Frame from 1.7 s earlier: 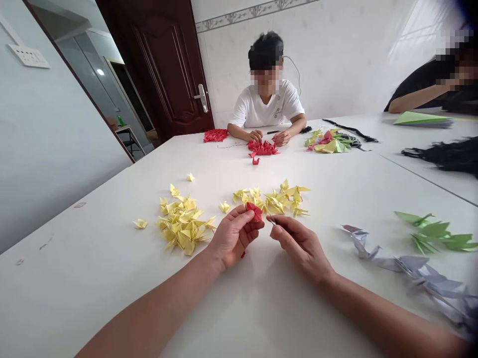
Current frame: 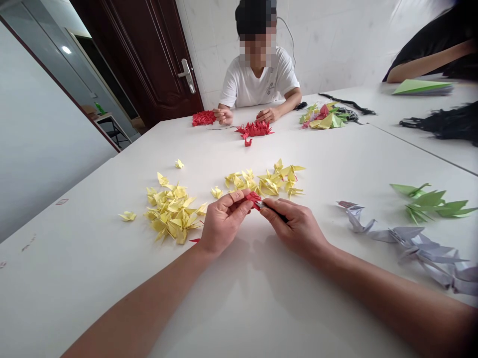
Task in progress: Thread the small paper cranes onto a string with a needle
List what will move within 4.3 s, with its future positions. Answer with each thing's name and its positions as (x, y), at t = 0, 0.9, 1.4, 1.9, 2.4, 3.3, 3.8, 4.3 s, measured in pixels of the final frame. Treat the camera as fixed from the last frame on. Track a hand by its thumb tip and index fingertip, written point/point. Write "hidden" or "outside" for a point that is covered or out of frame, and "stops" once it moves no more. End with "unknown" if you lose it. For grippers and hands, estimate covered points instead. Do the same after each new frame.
black thread snips: (272, 210) (277, 212) (269, 192) (248, 196) (240, 227) (282, 221) (279, 221) (278, 222)
red paper crane: (253, 199) (257, 208) (256, 197) hidden hidden hidden hidden hidden
red paper crane: (233, 232) (233, 232) (233, 232) (233, 232) (227, 225) (258, 215) stops
right hand: (263, 209)/(257, 213) (260, 208)/(258, 213) (252, 186)/(268, 193) (230, 200)/(237, 205) (228, 227)/(227, 224) (272, 222)/(263, 211) (267, 221)/(262, 220) (266, 220)/(261, 225)

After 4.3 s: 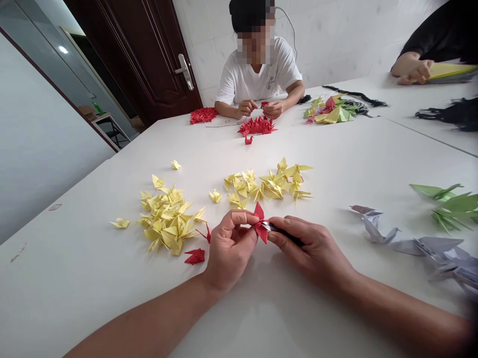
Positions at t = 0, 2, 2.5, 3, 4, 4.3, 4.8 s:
black thread snips: (284, 234) (264, 145) (217, 275) (244, 245) (292, 233) (284, 230) (271, 229)
red paper crane: (261, 224) (245, 143) hidden hidden hidden hidden hidden
red paper crane: (196, 257) (196, 257) (196, 257) (223, 238) (253, 220) (254, 222) (255, 225)
right hand: (270, 231)/(265, 236) (251, 141)/(257, 152) (206, 268)/(194, 259) (226, 247)/(222, 235) (274, 230)/(269, 221) (276, 228)/(267, 219) (277, 229)/(264, 224)

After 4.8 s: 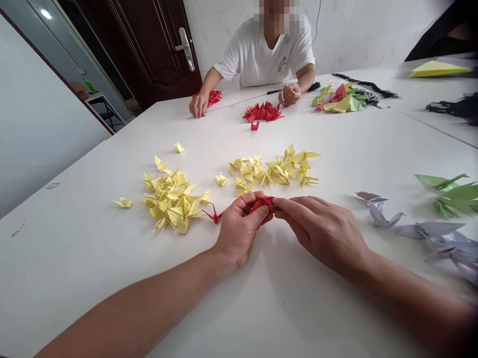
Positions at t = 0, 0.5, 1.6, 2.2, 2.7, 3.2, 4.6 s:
black thread snips: (279, 209) hidden (319, 204) (306, 205) (303, 206) (297, 215) (252, 206)
red paper crane: (263, 206) (264, 206) (290, 191) (274, 196) (268, 197) (269, 205) (263, 124)
red paper crane: (215, 217) (215, 217) (215, 217) (215, 217) (215, 217) (215, 217) (233, 201)
left hand: (272, 204)/(264, 195) (273, 205)/(266, 196) (287, 223)/(277, 205) (351, 340)/(343, 321) (354, 338)/(343, 318) (353, 326)/(361, 322) (341, 310)/(323, 291)
right hand: (286, 209)/(273, 204) (288, 209)/(272, 205) (296, 198)/(293, 200) (293, 201)/(287, 203) (290, 202)/(282, 204) (288, 208)/(281, 209) (245, 208)/(234, 206)

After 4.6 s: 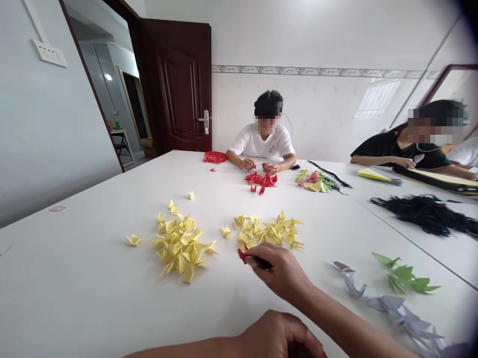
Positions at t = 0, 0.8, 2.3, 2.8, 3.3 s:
black thread snips: (261, 263) (296, 273) (290, 271) stops
red paper crane: (243, 255) (264, 251) (273, 259) stops
left hand: outside/(322, 357) (269, 255)/(264, 245) (278, 266)/(275, 258) stops
right hand: (255, 263)/(246, 260) (285, 273)/(279, 262) (283, 269)/(272, 262) stops

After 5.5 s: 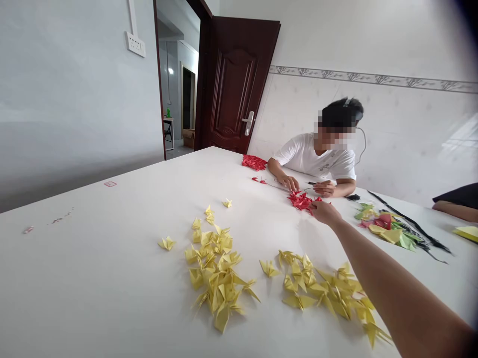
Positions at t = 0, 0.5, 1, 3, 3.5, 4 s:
black thread snips: (314, 207) hidden hidden hidden hidden (236, 230)

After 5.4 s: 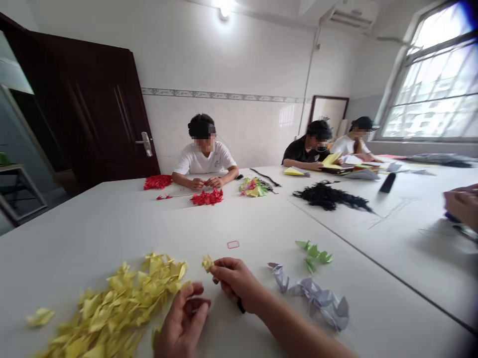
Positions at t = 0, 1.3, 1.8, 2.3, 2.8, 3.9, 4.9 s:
black thread snips: (239, 301) (221, 302) (221, 305) (230, 300) (241, 269) (210, 270) (222, 289)
yellow paper crane: (208, 264) (204, 296) (205, 296) (210, 296) (226, 254) (220, 231) (220, 231)
yellow paper crane: hidden hidden hidden hidden hidden (185, 265) (200, 287)
right hand: (212, 267)/(211, 276) (212, 304)/(209, 291) (212, 306)/(208, 292) (216, 303)/(213, 288) (228, 252)/(230, 256) (188, 269)/(192, 266) (201, 293)/(197, 298)

